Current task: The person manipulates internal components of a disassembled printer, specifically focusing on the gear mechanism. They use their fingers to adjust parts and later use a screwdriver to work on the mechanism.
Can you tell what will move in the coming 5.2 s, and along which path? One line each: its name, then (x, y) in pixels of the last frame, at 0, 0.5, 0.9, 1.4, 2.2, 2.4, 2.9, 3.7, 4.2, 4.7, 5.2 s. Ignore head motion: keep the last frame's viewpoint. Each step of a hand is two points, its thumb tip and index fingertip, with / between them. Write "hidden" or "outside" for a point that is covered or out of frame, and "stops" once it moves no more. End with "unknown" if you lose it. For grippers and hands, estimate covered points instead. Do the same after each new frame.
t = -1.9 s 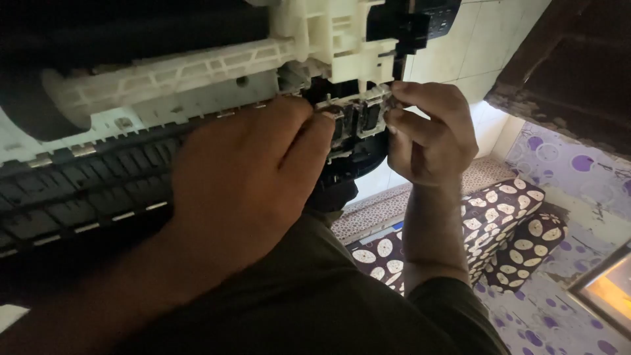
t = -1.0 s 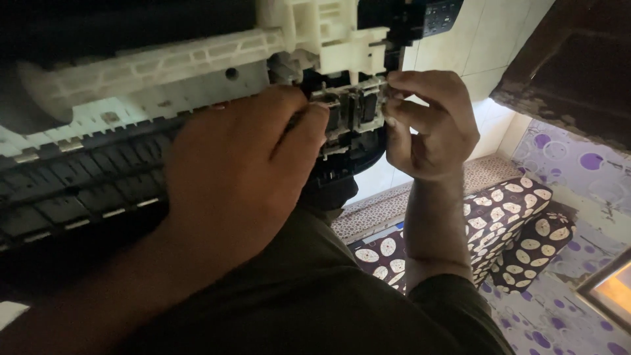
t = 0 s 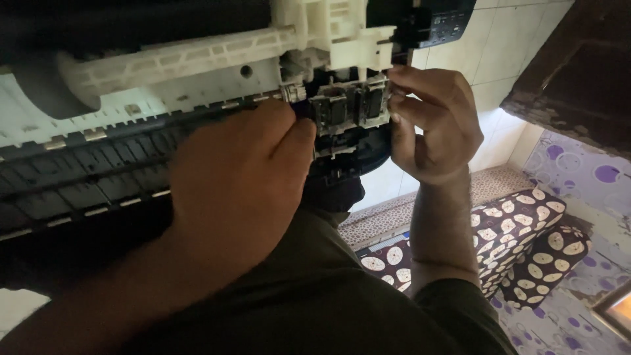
left hand: (289, 125)/(286, 151) (284, 119)/(279, 159) (295, 109)/(314, 101) (303, 108)/(308, 106) (282, 112)/(286, 131) (289, 96)/(290, 124) (285, 105)/(289, 126) (303, 134)/(291, 134) (312, 135)/(303, 119) (314, 129)/(303, 116) (318, 138)/(313, 109)

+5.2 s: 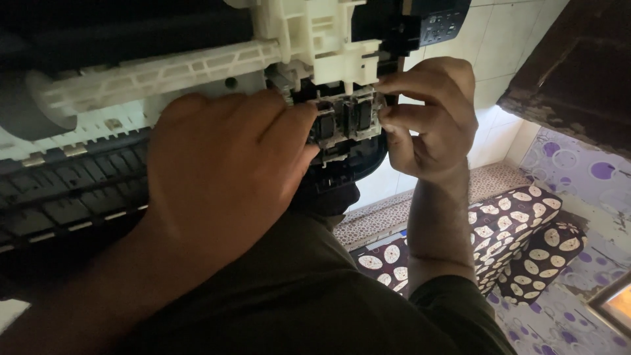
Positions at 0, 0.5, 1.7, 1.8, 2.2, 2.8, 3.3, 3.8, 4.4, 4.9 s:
left hand: (311, 147)/(305, 119) (305, 136)/(299, 125) (305, 137)/(297, 129) (306, 137)/(302, 126) (297, 137)/(301, 128) (309, 172)/(294, 205) (302, 179)/(287, 221) (321, 163)/(321, 171) (314, 162)/(318, 177) (297, 175)/(303, 209)

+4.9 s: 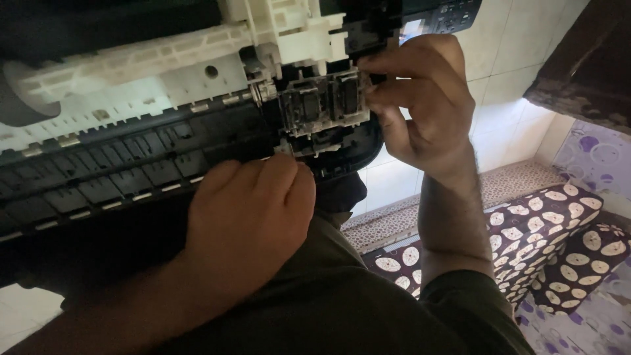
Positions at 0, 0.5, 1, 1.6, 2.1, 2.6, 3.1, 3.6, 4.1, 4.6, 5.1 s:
left hand: (283, 163)/(290, 197) (280, 164)/(288, 206) (294, 169)/(294, 207) (293, 165)/(298, 196) (299, 163)/(298, 188) (294, 161)/(293, 195) (293, 163)/(294, 194) (281, 154)/(292, 183) (292, 150)/(288, 176) (290, 146)/(288, 172) (287, 147)/(292, 167)
right hand: (379, 102)/(374, 97) (383, 105)/(374, 100) (378, 108)/(374, 102) (375, 100)/(373, 105) (365, 99)/(364, 101) (365, 85)/(373, 103) (369, 91)/(373, 104) (367, 90)/(371, 99) (363, 85)/(372, 96) (369, 103)/(373, 97) (370, 107)/(374, 101)

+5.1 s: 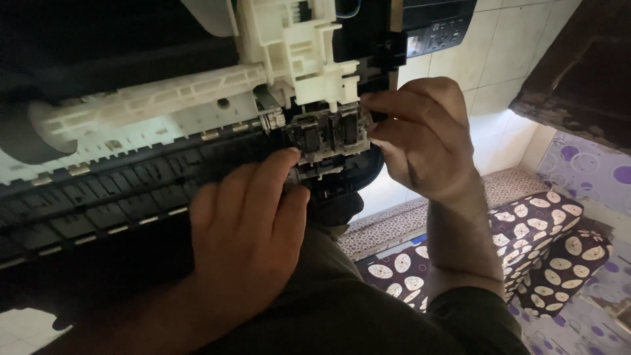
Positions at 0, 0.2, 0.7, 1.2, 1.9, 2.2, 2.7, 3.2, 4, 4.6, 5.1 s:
left hand: (293, 177)/(297, 196) (292, 177)/(297, 197) (298, 176)/(293, 195) (305, 179)/(294, 196) (292, 172)/(295, 204) (297, 177)/(294, 202) (299, 176)/(294, 208) (302, 179)/(299, 194) (315, 197)/(303, 174) (310, 129)/(310, 123) (301, 124)/(307, 122)
right hand: (372, 139)/(375, 132) (372, 138)/(374, 134) (372, 133)/(376, 135) (372, 120)/(380, 141) (372, 136)/(379, 136) (375, 133)/(378, 139) (371, 130)/(374, 138) (373, 127)/(376, 140) (373, 122)/(381, 143) (379, 136)/(381, 140) (367, 145)/(370, 128)

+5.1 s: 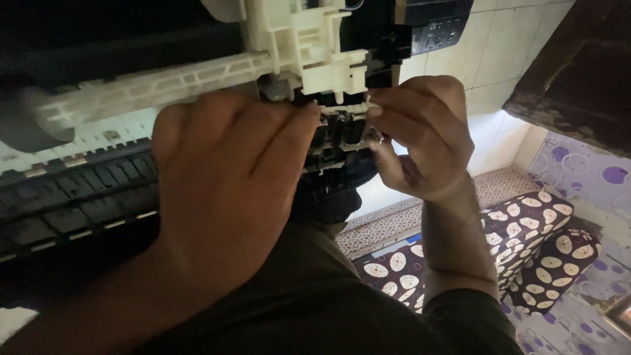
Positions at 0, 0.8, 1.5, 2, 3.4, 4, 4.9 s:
small plastic capping unit with two black pads: (338, 129) (337, 132) (335, 137) (331, 138) (338, 138) (333, 141) (328, 142)
left hand: (305, 115)/(312, 113) (302, 128)/(306, 132) (295, 200)/(281, 176) (285, 179)/(282, 173) (293, 137)/(297, 144) (280, 158)/(289, 161) (292, 171)/(274, 165)

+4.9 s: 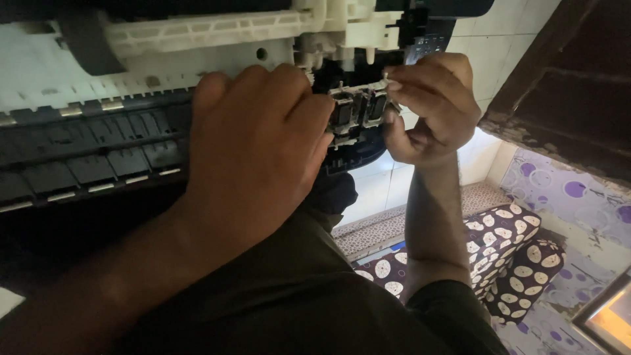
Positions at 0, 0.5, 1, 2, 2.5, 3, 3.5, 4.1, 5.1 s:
small plastic capping unit with two black pads: (358, 107) (361, 107) (361, 103) (358, 100) (356, 97) (359, 94) (359, 95) (354, 98) (356, 91)
left hand: (320, 137)/(312, 122) (334, 138)/(328, 102) (328, 136)/(332, 96) (325, 95)/(328, 86) (306, 95)/(314, 124) (324, 88)/(334, 101) (337, 113)/(332, 114) (321, 145)/(330, 120) (329, 114)/(332, 113)
right hand: (388, 106)/(389, 93) (389, 104)/(388, 91) (394, 101)/(390, 90) (392, 99)/(387, 98) (394, 97)/(386, 95) (396, 94)/(391, 93) (394, 95)/(392, 91) (393, 96)/(392, 92) (390, 97)/(402, 77)

